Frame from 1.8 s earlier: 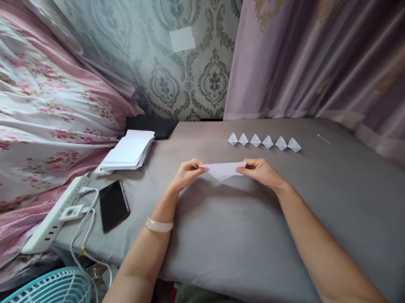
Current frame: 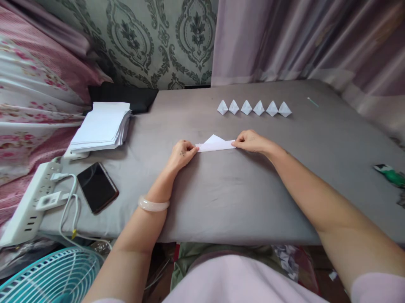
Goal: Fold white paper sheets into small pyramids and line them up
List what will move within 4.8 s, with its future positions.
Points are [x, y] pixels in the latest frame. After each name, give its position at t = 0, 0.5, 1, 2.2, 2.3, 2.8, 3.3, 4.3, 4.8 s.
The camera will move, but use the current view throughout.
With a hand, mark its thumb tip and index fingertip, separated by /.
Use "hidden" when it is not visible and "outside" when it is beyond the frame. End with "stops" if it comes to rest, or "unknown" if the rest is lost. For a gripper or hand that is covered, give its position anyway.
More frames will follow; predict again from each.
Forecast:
folded white paper sheet: [215, 145] [214, 144] [215, 144] [217, 143] [217, 141] [215, 143] [215, 144] [220, 143] [228, 147]
left hand: [197, 148]/[195, 153] [197, 148]/[194, 153] [198, 149]/[195, 152] [203, 153]/[219, 148] [206, 154]/[218, 148] [197, 158]/[206, 151] [190, 161]/[199, 153] [224, 149]/[223, 148] [219, 135]/[219, 139]

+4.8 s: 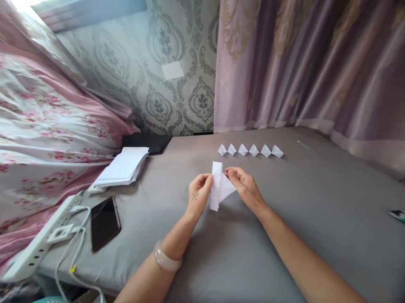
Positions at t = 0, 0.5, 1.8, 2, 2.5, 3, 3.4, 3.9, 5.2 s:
folded white paper sheet: [221, 186] [216, 191] [192, 179] [192, 181] [194, 182] [193, 183] [193, 184] [198, 183] [197, 188]
left hand: [212, 175]/[214, 178] [211, 175]/[214, 174] [189, 166]/[191, 160] [190, 166]/[192, 161] [191, 167]/[194, 160] [192, 167]/[195, 161] [193, 168]/[196, 161] [196, 169]/[200, 163] [191, 166]/[195, 168]
right hand: [228, 172]/[226, 172] [217, 183]/[221, 174] [192, 174]/[189, 161] [193, 171]/[190, 161] [194, 172]/[191, 161] [195, 170]/[190, 162] [195, 169]/[190, 164] [198, 167]/[197, 166] [196, 170]/[195, 172]

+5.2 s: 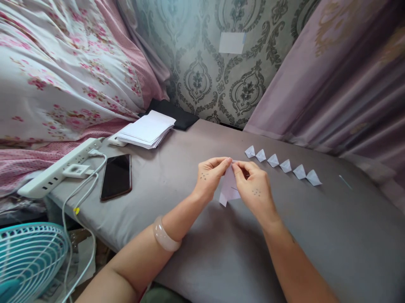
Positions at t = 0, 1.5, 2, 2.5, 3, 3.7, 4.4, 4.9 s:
left hand: [233, 159]/[234, 162] [233, 161]/[231, 163] [231, 159]/[229, 162] [228, 158]/[226, 160] [231, 159]/[231, 158] [233, 161]/[231, 161] [235, 164]/[233, 165] [233, 166]/[229, 168]
right hand: [235, 165]/[230, 166] [228, 167]/[230, 160] [228, 168]/[227, 157] [232, 173]/[226, 155] [237, 177]/[228, 153] [238, 163]/[231, 166] [233, 168]/[232, 172] [230, 166]/[228, 173]

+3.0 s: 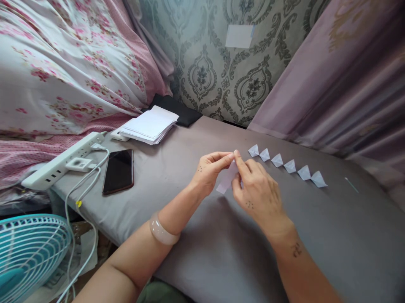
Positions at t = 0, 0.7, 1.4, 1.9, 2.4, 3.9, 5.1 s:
folded white paper sheet: [228, 178] [239, 183] [235, 185] [234, 187] [238, 193] [260, 186] [251, 192]
left hand: [236, 157]/[236, 156] [238, 159]/[236, 159] [240, 163]/[237, 163] [237, 164]/[232, 166] [241, 169]/[240, 170] [261, 187]/[259, 184] [253, 176]/[252, 175]
right hand: [241, 176]/[233, 151] [243, 161]/[235, 165] [238, 166]/[236, 170] [235, 164]/[231, 171] [239, 171]/[238, 174] [248, 191]/[250, 193] [260, 186]/[257, 184]

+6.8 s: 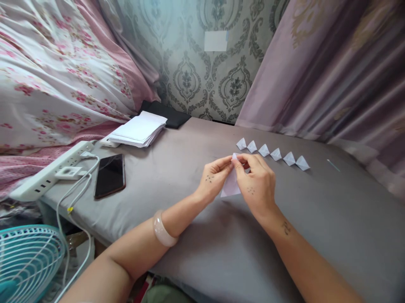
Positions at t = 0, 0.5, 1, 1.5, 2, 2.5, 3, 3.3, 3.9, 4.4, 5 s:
folded white paper sheet: [231, 180] [229, 178] [230, 177] [229, 177] [224, 173] [226, 174] [227, 177] [223, 179] [218, 180] [225, 187] [225, 191]
left hand: [238, 164]/[240, 157] [236, 163]/[236, 154] [235, 163]/[236, 156] [235, 160]/[234, 158] [228, 152]/[230, 153] [229, 153]/[226, 151] [230, 154]/[228, 156] [228, 154]/[227, 155] [228, 155]/[227, 157] [230, 163]/[226, 164] [229, 166]/[223, 168]
right hand: [236, 160]/[235, 158] [237, 160]/[234, 156] [238, 157]/[234, 157] [236, 159]/[230, 159] [229, 161]/[227, 166] [229, 160]/[230, 157] [230, 159]/[229, 155] [231, 161]/[225, 153] [233, 168]/[223, 156] [225, 163]/[225, 167] [223, 170]/[223, 173]

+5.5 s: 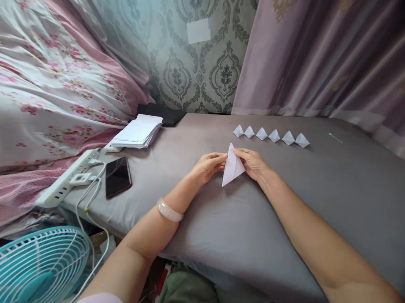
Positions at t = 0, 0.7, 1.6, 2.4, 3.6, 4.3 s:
folded white paper sheet: [232, 167] [234, 162] [221, 154] [221, 154] [230, 164] [230, 167]
left hand: [229, 155]/[228, 157] [235, 164]/[234, 162] [221, 153]/[222, 149] [215, 154]/[222, 144] [227, 155]/[226, 156] [225, 161]/[224, 158]
right hand: [232, 151]/[233, 152] [236, 147]/[235, 149] [229, 157]/[226, 144] [230, 158]/[220, 142] [230, 147]/[232, 154] [238, 164]/[237, 166]

